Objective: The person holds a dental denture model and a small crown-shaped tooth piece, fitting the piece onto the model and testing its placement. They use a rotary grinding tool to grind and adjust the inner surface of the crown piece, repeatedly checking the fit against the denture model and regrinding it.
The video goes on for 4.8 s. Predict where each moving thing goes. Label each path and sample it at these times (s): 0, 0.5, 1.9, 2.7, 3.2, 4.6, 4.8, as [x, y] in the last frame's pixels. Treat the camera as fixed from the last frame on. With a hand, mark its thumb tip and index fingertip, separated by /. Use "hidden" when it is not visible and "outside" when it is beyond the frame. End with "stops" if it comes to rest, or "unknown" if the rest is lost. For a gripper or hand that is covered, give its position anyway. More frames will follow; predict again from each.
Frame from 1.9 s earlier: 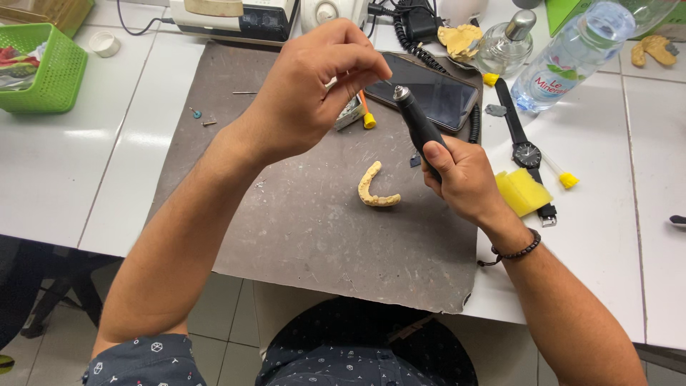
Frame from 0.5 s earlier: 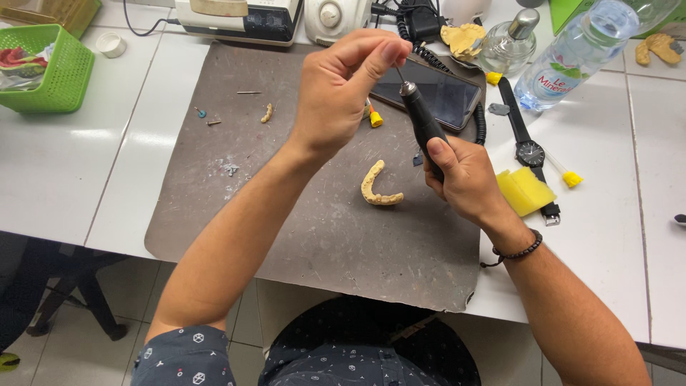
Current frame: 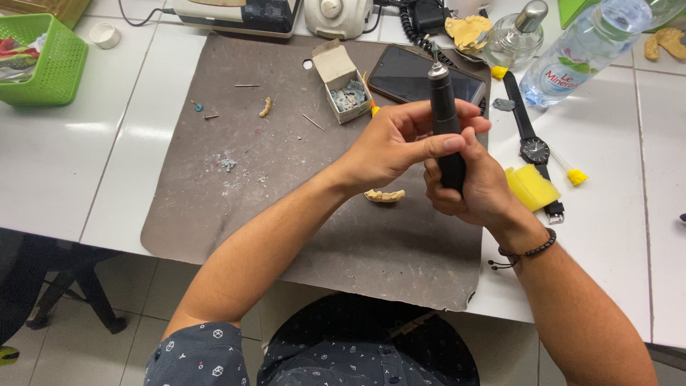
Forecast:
black rotary grinding handpiece: [447, 131] [459, 116] [447, 131] stops
yellow dental arch model: [378, 195] [378, 195] [378, 183] [377, 180] [375, 182] [374, 176] [369, 170]
dark blue articulating paper: [424, 154] [424, 154] [424, 154] [424, 154] [427, 158] [390, 193] [389, 191]
grey-tipped grinding bur: [435, 57] [408, 65] [387, 109] stops
left hand: [455, 143]/[474, 116] [379, 226]/[383, 186] [370, 219]/[385, 207] [375, 224]/[382, 205] [371, 221]/[378, 202] [382, 194]/[386, 161] [383, 204]/[390, 160]
right hand: [475, 123]/[439, 173] [444, 140]/[464, 129] [396, 222]/[397, 203] [438, 203]/[444, 179] [445, 174]/[442, 149] [412, 209]/[408, 185] [415, 208]/[414, 180]

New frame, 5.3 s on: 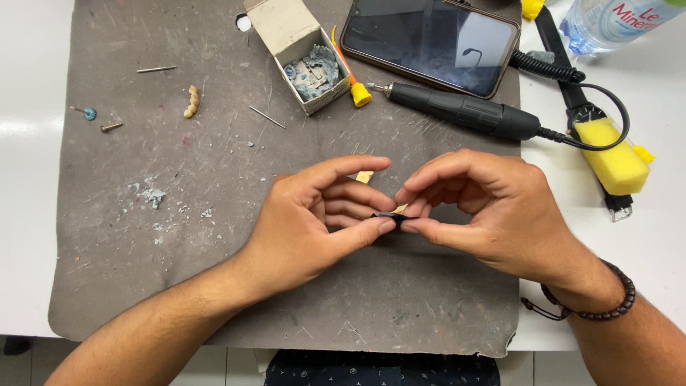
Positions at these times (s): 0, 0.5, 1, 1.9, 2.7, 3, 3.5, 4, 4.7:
yellow dental arch model: [370, 202] [370, 201] [377, 204] [381, 211] [375, 235] [372, 231] [402, 271] [392, 271] [382, 214]
dark blue articulating paper: [391, 219] [393, 213] [399, 201] [409, 179] stops
left hand: [380, 226]/[385, 165] [382, 226]/[387, 162] [375, 238]/[371, 230] [395, 239]/[395, 165] [391, 262]/[383, 193] [385, 250]/[366, 192] [374, 302]/[367, 314] [384, 279]/[357, 301] [381, 251]/[389, 229]
right hand: [416, 224]/[410, 187] [414, 214]/[410, 182] [420, 203]/[423, 181] [417, 228]/[406, 204] [417, 256]/[417, 229] [415, 253]/[421, 218] [427, 254]/[432, 237] [430, 261]/[426, 246] [407, 242]/[419, 223]

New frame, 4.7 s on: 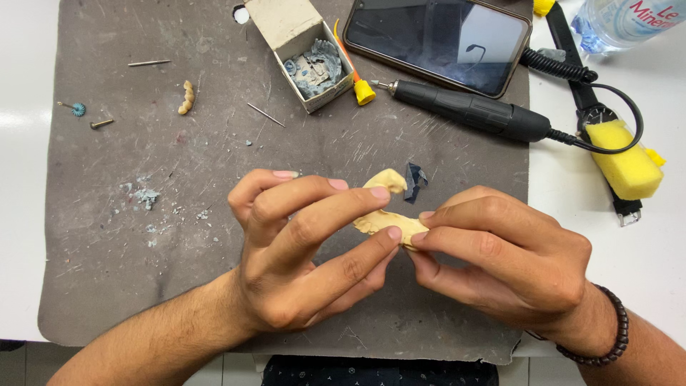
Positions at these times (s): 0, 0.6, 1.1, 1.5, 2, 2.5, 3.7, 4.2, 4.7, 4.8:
black rotary grinding handpiece: [472, 110] [472, 110] [472, 110] [472, 110] [472, 110] [472, 110] [472, 90] [474, 85] [477, 79] [477, 80]
yellow dental arch model: [384, 214] [401, 224] [401, 247] [435, 210] [424, 247] [395, 237] stops
small ivory tooth crown: hidden hidden hidden [392, 247] [378, 244] [344, 181] hidden hidden hidden [329, 17]
grey-tipped grinding bur: [377, 84] [377, 84] [377, 84] [377, 84] [377, 84] [377, 84] hidden hidden [394, 39] [407, 18]
left hand: [385, 255]/[394, 233] [371, 262]/[382, 237] [369, 275]/[382, 260] [379, 260]/[389, 234] [362, 250]/[380, 239] [336, 198]/[353, 172] unknown
right hand: [411, 246]/[424, 228] [434, 280]/[423, 254] [441, 307]/[418, 282] [435, 257]/[473, 228] [447, 258]/[477, 222] [427, 210]/[428, 183] [469, 99]/[478, 74] unknown

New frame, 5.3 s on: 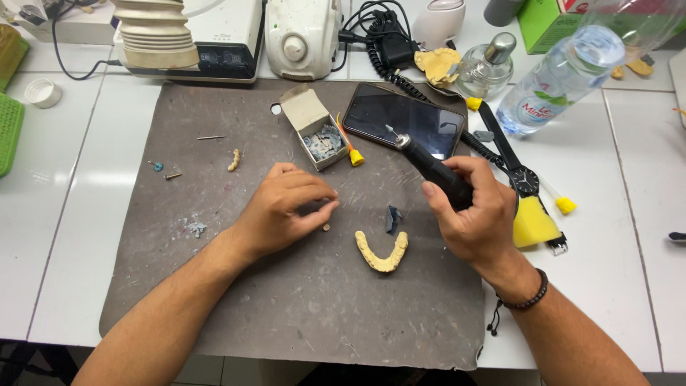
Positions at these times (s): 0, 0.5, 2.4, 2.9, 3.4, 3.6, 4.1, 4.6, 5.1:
black rotary grinding handpiece: [442, 176] [444, 191] [434, 186] [457, 159] [469, 162] [471, 159] [469, 158] [459, 149] [428, 180]
grey-tipped grinding bur: [390, 129] [401, 152] [382, 144] hidden hidden hidden hidden hidden [372, 152]
right hand: [426, 184]/[448, 167] [432, 206]/[448, 187] [419, 194]/[439, 176] [449, 155]/[464, 144] [446, 139]/[451, 146] [454, 141]/[457, 141] [449, 146]/[457, 152] [450, 149]/[465, 143] [408, 184]/[436, 168]

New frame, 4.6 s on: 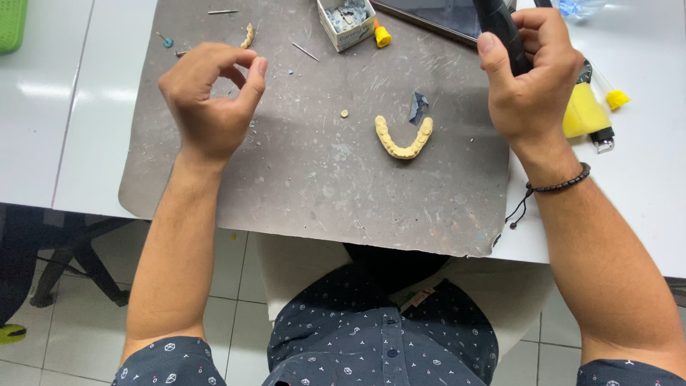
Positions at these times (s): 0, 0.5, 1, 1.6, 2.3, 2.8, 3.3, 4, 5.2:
black rotary grinding handpiece: [502, 30] [460, 67] [446, 74] [579, 67] [584, 119] [571, 150] [578, 187] [559, 181] [547, 183]
small ivory tooth crown: hidden hidden hidden [409, 103] [408, 167] [407, 176] [404, 174] [408, 171] [403, 179]
grey-tipped grinding bur: hidden [400, 26] [389, 54] [511, 157] [439, 111] [429, 161] [442, 164] [428, 165] [412, 167]
left hand: [260, 57]/[253, 58] [335, 98]/[336, 91] [445, 105]/[448, 92] [403, 120]/[411, 100] [396, 169]/[409, 161] [394, 174]/[405, 172] [389, 167]/[410, 168] [393, 175]/[413, 165] [392, 181]/[411, 174]
right hand: [489, 39]/[507, 34] [436, 81]/[470, 61] [443, 111]/[476, 69] [647, 37]/[567, 59] [628, 136]/[555, 102] [647, 165]/[527, 116] [500, 207]/[495, 163] [450, 191]/[465, 148] [430, 188]/[445, 160]

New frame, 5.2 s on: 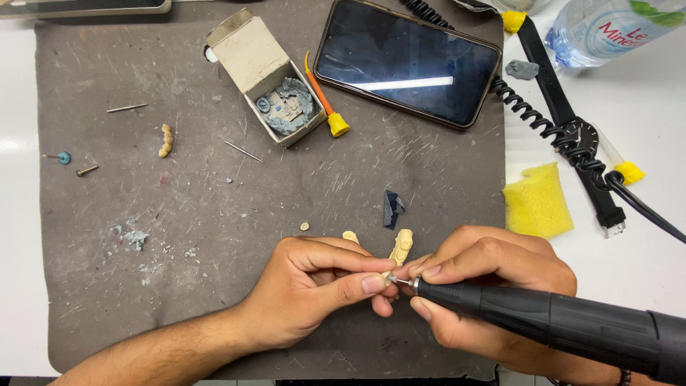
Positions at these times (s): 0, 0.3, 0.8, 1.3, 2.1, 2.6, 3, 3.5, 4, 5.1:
black rotary grinding handpiece: [557, 323] [555, 325] [553, 325] [548, 328] [548, 326] [550, 324] [545, 324] [545, 326] [544, 324] [544, 314]

